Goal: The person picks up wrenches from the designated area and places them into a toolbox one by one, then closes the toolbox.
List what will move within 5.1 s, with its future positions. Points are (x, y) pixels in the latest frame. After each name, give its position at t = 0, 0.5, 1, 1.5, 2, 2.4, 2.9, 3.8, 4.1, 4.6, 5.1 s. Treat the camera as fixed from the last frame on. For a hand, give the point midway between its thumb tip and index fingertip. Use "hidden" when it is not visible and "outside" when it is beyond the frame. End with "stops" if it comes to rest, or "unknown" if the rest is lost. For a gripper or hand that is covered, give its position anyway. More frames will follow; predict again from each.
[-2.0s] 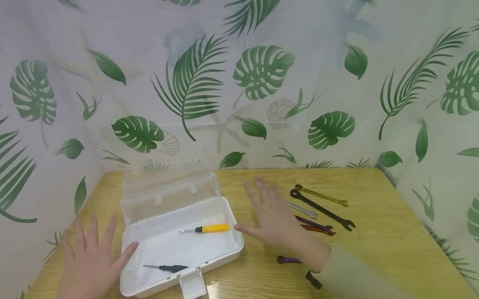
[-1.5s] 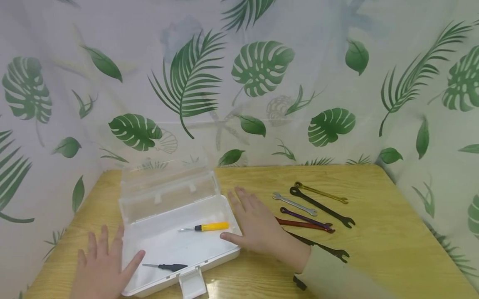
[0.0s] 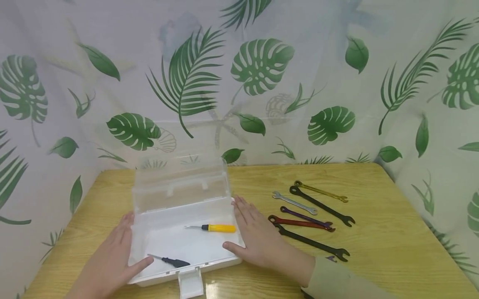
white toolbox with clear lid: (185, 223) (195, 218) (203, 216) (209, 214) stops
left hand: (160, 231) (169, 223) (176, 217) (182, 214) (183, 216) (183, 220) (183, 221) unknown
right hand: (237, 217) (244, 218) (251, 217) (257, 215) (259, 216) (260, 216) (272, 203) (307, 178) (319, 174) (328, 174) (328, 180)

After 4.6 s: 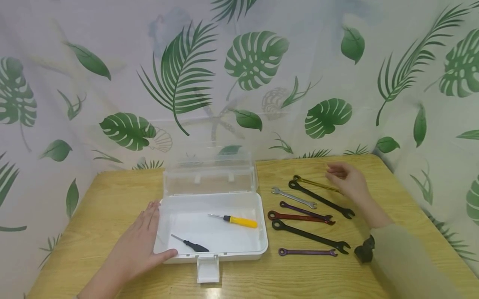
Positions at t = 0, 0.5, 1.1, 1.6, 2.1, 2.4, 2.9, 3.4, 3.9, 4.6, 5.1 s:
gold wrench: (320, 184) (320, 184) (318, 184) (318, 184) (320, 182) (316, 181) (307, 174) (290, 174) (273, 177) (239, 191) (223, 197)
right hand: (327, 168) (326, 174) (322, 182) (321, 184) (322, 182) (320, 180) (312, 173) (298, 173) (283, 177) (253, 189) (238, 193)

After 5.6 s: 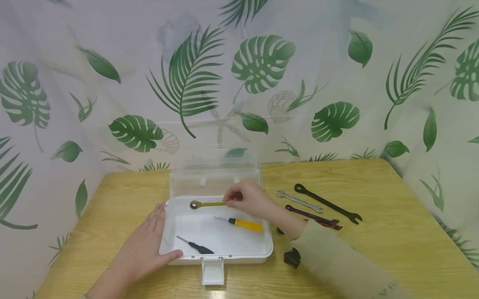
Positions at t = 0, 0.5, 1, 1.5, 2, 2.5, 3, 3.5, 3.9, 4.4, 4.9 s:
right hand: (235, 200) (232, 201) (233, 198) (242, 190) (259, 182) (281, 176) (306, 175) (324, 181) (327, 188) (326, 194) (324, 199)

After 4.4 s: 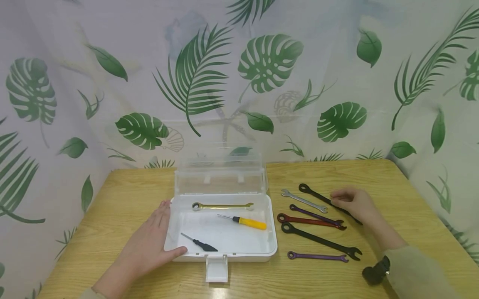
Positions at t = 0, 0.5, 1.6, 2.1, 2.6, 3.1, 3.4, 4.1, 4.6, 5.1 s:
large black wrench: (331, 203) (331, 204) (331, 200) (324, 189) (309, 183) (292, 184) (279, 185) (249, 192) (230, 194) (225, 197)
right hand: (331, 194) (329, 199) (328, 197) (322, 186) (307, 181) (292, 182) (281, 182) (254, 189) (238, 191) (232, 193)

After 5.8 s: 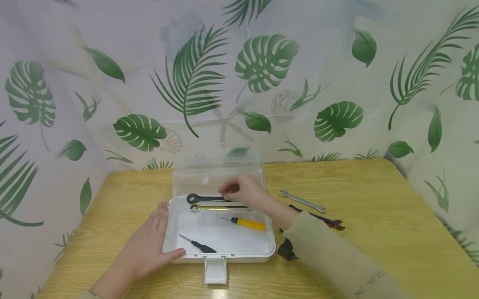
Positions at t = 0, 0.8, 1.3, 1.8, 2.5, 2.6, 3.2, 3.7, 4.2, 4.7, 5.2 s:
small silver wrench: (302, 201) (302, 201) (302, 201) (302, 201) (302, 201) (302, 201) (301, 200) (301, 200) (302, 197) (299, 189) (295, 177)
right hand: (231, 191) (249, 186) (273, 179) (294, 181) (304, 191) (305, 192) (305, 197) (304, 198) (304, 196) (302, 187) (297, 175)

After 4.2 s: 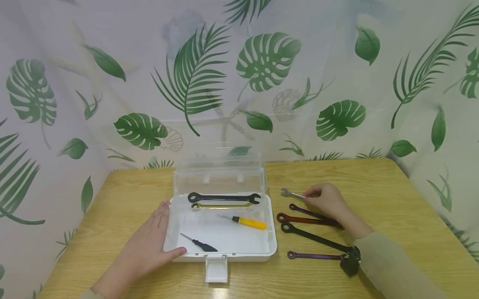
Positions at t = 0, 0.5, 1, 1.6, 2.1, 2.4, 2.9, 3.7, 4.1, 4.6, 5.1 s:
small silver wrench: (303, 197) (300, 188) (297, 177) (271, 180) (252, 188) (240, 193) (227, 197) (222, 200) stops
right hand: (306, 196) (304, 186) (298, 175) (278, 179) (262, 186) (251, 190) (239, 194) (234, 196) (234, 194) (242, 191) (254, 186)

